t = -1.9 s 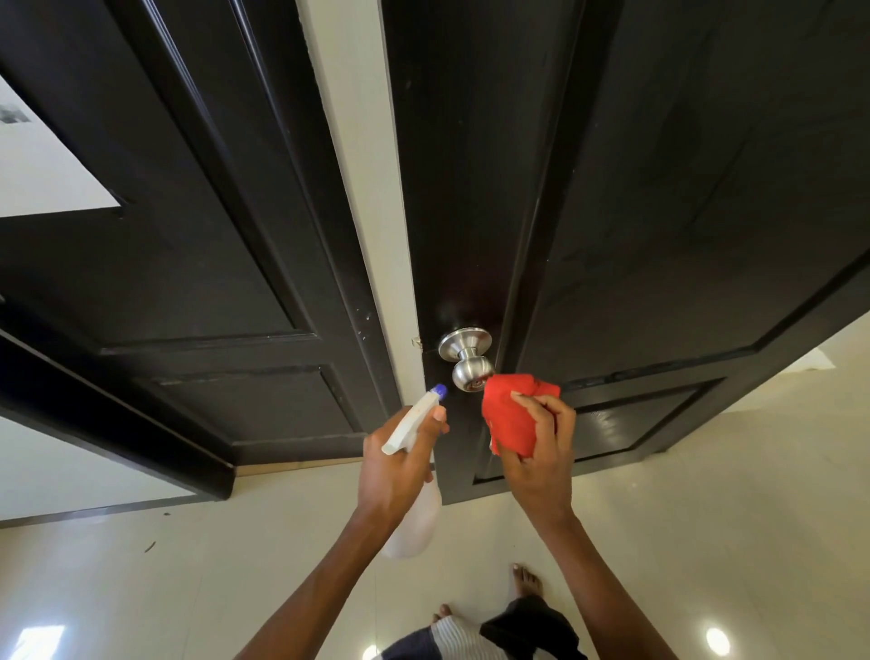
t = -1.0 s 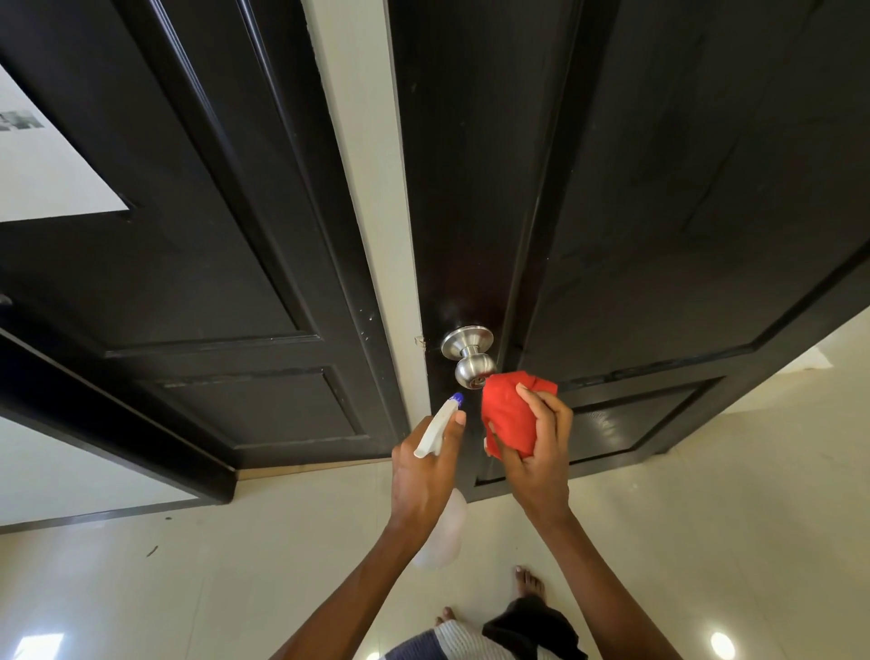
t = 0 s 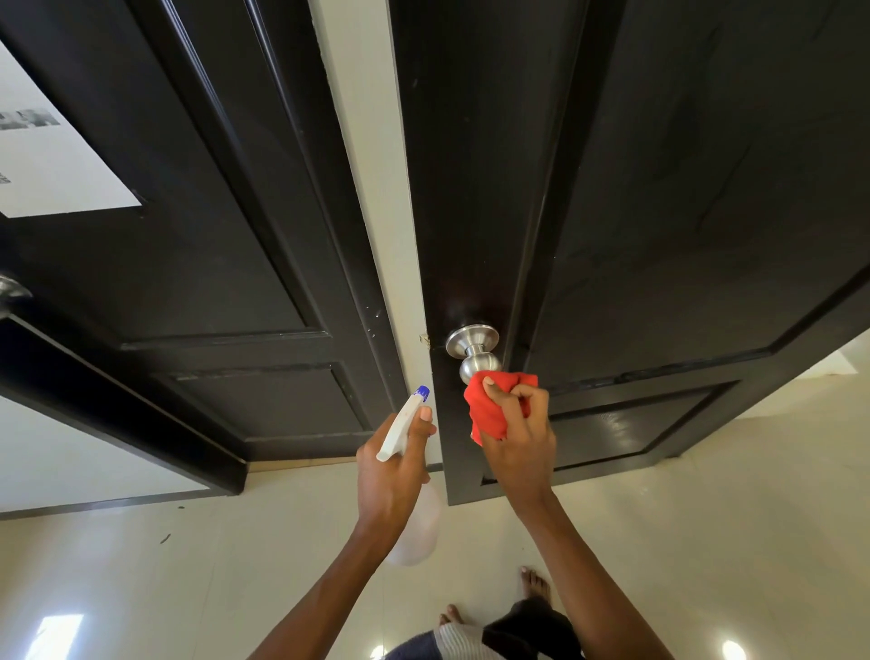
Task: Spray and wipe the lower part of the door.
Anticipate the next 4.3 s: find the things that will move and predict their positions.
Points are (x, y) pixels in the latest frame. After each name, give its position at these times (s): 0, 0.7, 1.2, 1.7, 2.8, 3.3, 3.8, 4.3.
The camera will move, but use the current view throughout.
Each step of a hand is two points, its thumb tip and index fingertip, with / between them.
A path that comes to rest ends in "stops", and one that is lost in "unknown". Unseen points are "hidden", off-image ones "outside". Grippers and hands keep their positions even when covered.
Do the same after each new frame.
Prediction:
white spray bottle with blue nozzle: (419, 520) (417, 519) (429, 511) (423, 508) (420, 486) (407, 483) (397, 497) (375, 514)
red cloth: (493, 400) (504, 406) (502, 396) (509, 403) (491, 329) (500, 325) (470, 391) (447, 370)
left hand: (417, 414)/(425, 421) (419, 410)/(429, 420) (430, 403)/(441, 413) (422, 400)/(432, 411) (410, 377)/(425, 391) (395, 378)/(407, 387) (390, 388)/(401, 397) (358, 405)/(372, 415)
right hand: (468, 425)/(494, 381) (486, 414)/(510, 383) (488, 411)/(500, 384) (487, 408)/(512, 378) (447, 370)/(442, 337) (453, 362)/(449, 342) (495, 359)/(491, 349) (469, 364)/(438, 350)

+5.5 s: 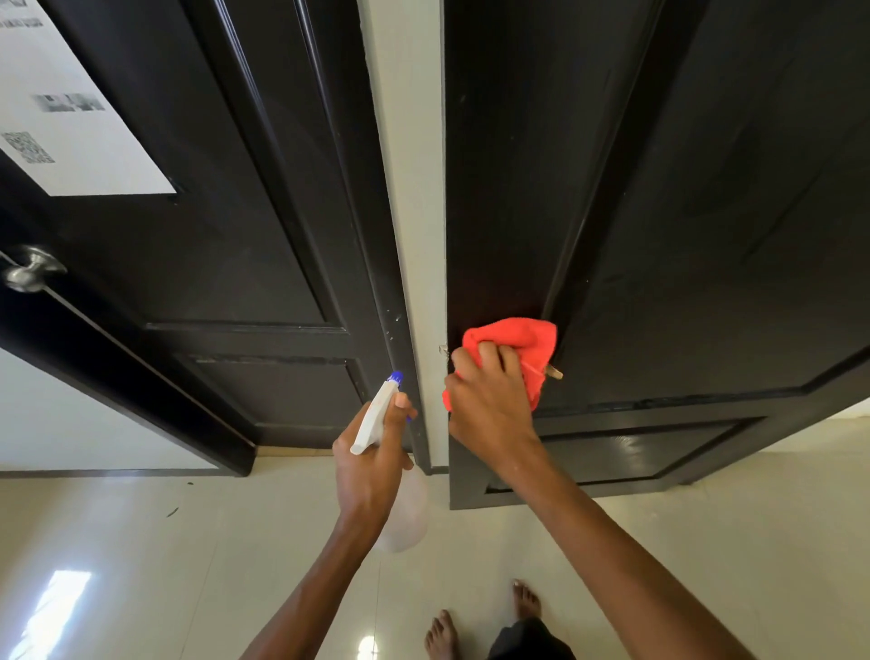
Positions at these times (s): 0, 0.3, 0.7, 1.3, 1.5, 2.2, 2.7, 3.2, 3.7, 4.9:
white spray bottle with blue nozzle: (405, 506) (404, 511) (397, 510) (391, 514) (387, 514) (399, 615) outside outside outside outside
red cloth: (511, 351) (498, 364) (468, 407) (499, 387) (496, 379) (507, 445) outside hidden outside hidden
dark paneled door with silver knob: (661, 248) (661, 248) (661, 248) (661, 248) (681, 250) (723, 309) outside outside hidden hidden
left hand: (395, 400)/(408, 407) (391, 404)/(403, 406) (383, 402)/(399, 412) (373, 408)/(387, 416) (368, 408)/(383, 415) (393, 498)/(406, 490) outside outside outside outside
right hand: (457, 407)/(457, 398) (475, 381)/(483, 355) (492, 384)/(473, 380) (455, 408)/(486, 364) (462, 415)/(492, 358) (479, 479)/(520, 428) outside unknown

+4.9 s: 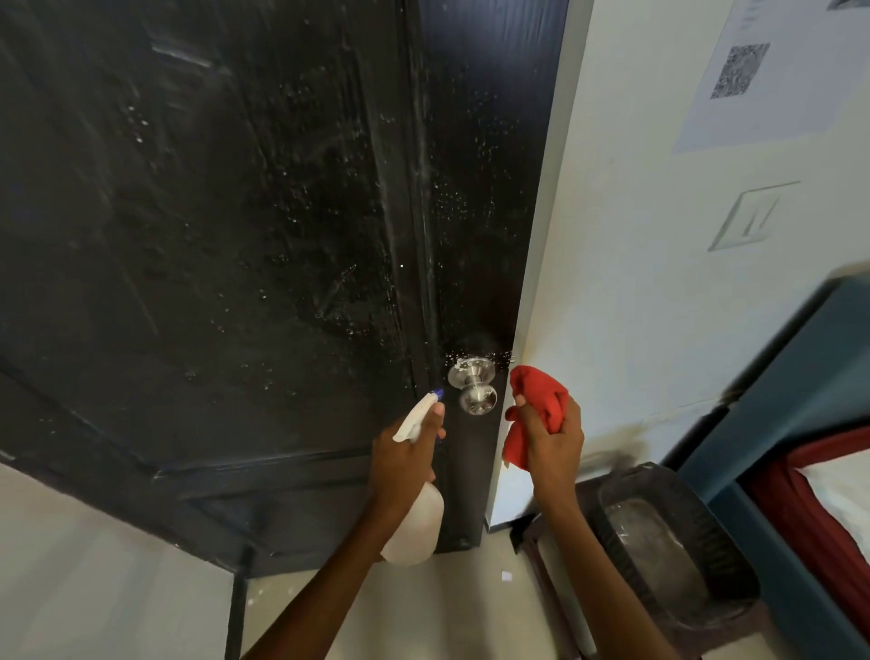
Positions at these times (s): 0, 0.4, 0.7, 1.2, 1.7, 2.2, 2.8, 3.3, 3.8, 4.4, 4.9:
white spray bottle with blue nozzle: (416, 514) (406, 509) (406, 502) (403, 515) (406, 542) (391, 524) (383, 534) (382, 525) (381, 520) (383, 516) (405, 519)
red cloth: (534, 408) (530, 425) (523, 415) (531, 415) (527, 425) (470, 381) (457, 417) (468, 394) (490, 409) (484, 405) (523, 421)
left hand: (434, 416)/(434, 430) (424, 404)/(424, 421) (426, 393)/(426, 415) (445, 402)/(440, 431) (450, 433)/(442, 446) (408, 418)/(407, 436) (401, 429)/(402, 439) (402, 420)/(405, 436) (403, 418)/(405, 434) (407, 415)/(411, 426) (445, 420)/(442, 432)
right hand: (521, 403)/(550, 386) (516, 417)/(548, 402) (510, 410)/(543, 391) (529, 410)/(558, 395) (521, 421)/(546, 402) (440, 432)/(438, 399) (487, 402)/(464, 394) (464, 412)/(473, 377) (494, 409)/(512, 390) (474, 401)/(512, 394) (513, 420)/(548, 409)

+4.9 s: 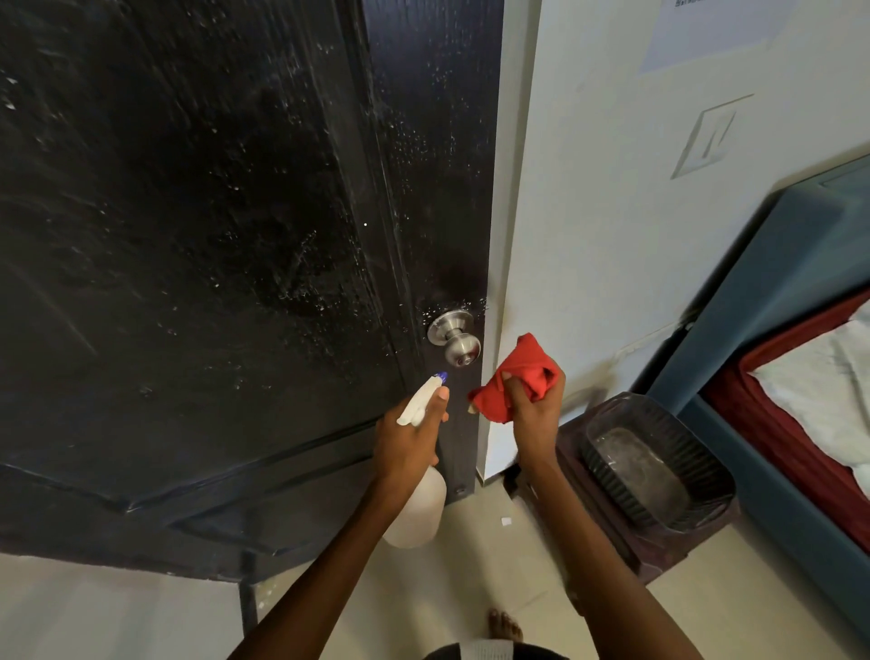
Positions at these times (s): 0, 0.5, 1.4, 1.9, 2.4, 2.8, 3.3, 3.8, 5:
white spray bottle with blue nozzle: (420, 501) (448, 498) (433, 499) (423, 503) (424, 498) (423, 500) (412, 488) (407, 485) (418, 476)
red cloth: (517, 377) (509, 397) (482, 363) (471, 356) (474, 357) (500, 354) (447, 324) (485, 339) (453, 318)
left hand: (441, 393)/(440, 405) (461, 384)/(455, 402) (429, 397)/(434, 413) (419, 397)/(426, 418) (422, 393)/(426, 409) (417, 396)/(417, 411) (400, 385)/(404, 399) (394, 385)/(398, 392) (399, 373)/(405, 386)
right hand: (507, 379)/(539, 361) (495, 396)/(524, 372) (464, 368)/(503, 338) (452, 379)/(488, 339) (457, 377)/(492, 339) (489, 355)/(504, 328) (424, 370)/(423, 339) (483, 332)/(478, 323) (442, 344)/(442, 322)

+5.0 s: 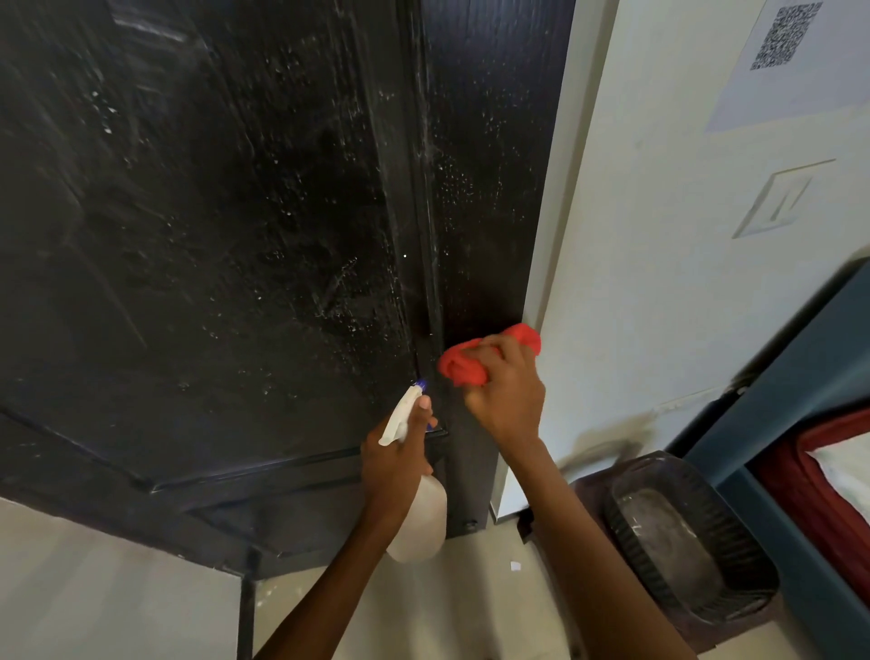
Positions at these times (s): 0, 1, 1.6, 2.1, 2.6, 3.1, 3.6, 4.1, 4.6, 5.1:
white spray bottle with blue nozzle: (423, 512) (410, 514) (412, 530) (386, 548) (390, 544) (399, 537) (414, 522) (413, 510) (401, 509) (383, 514)
red cloth: (481, 354) (487, 351) (486, 411) (423, 385) (436, 404) (505, 385) (496, 343) (489, 349) (468, 396) (474, 398)
left hand: (418, 403)/(424, 416) (408, 401)/(409, 415) (406, 423)/(410, 435) (379, 434)/(378, 457) (389, 430)/(393, 456) (397, 427)/(399, 449) (417, 416)/(422, 430) (416, 401)/(418, 412) (397, 399)/(406, 412) (373, 401)/(386, 412)
right hand: (467, 378)/(469, 356) (443, 402)/(449, 380) (496, 397)/(489, 383) (434, 374)/(438, 366) (447, 391)/(457, 391) (505, 374)/(507, 362) (472, 365)/(478, 344) (437, 401)/(441, 386) (489, 376)/(472, 366) (506, 381)/(495, 369)

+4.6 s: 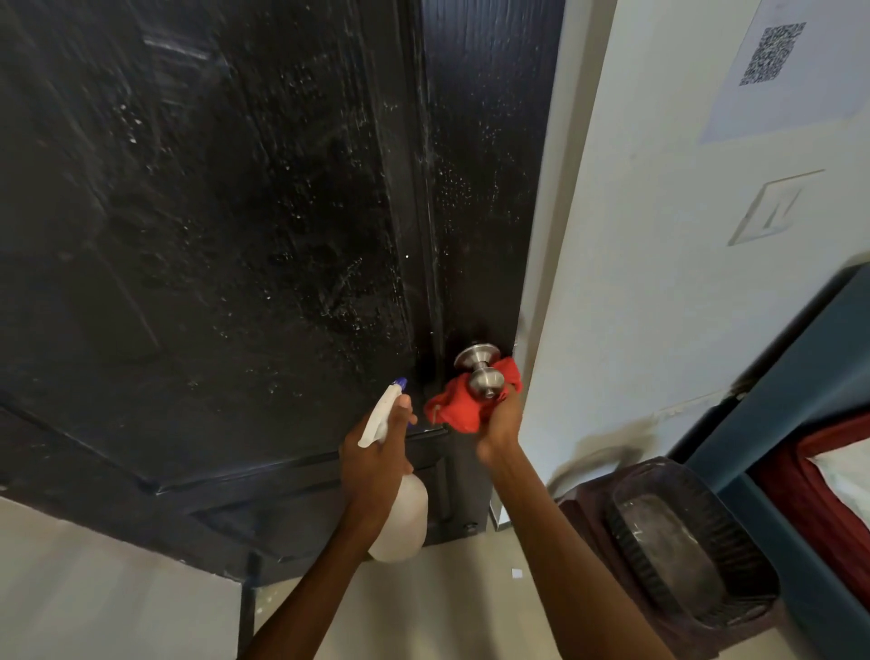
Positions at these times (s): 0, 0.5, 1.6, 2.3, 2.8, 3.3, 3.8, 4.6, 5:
white spray bottle with blue nozzle: (404, 512) (387, 516) (409, 511) (367, 441) (364, 419) (380, 352) (352, 391) (264, 448) (232, 466)
red cloth: (469, 401) (475, 403) (511, 410) (491, 207) (502, 173) (468, 250) (437, 300) (433, 430) (380, 433)
left hand: (400, 403)/(408, 417) (376, 405)/(389, 416) (411, 401)/(418, 409) (349, 316)/(368, 320) (352, 274)/(372, 283) (414, 226)/(406, 209) (387, 278)/(379, 225) (351, 337)/(356, 265) (307, 325)/(294, 263)
right hand: (490, 381)/(473, 371) (507, 386)/(495, 374) (487, 432)/(503, 396) (457, 258)/(499, 189) (476, 217)/(523, 133) (463, 256)/(499, 182) (484, 249)/(461, 229) (363, 304)/(366, 276) (412, 361)/(404, 330)

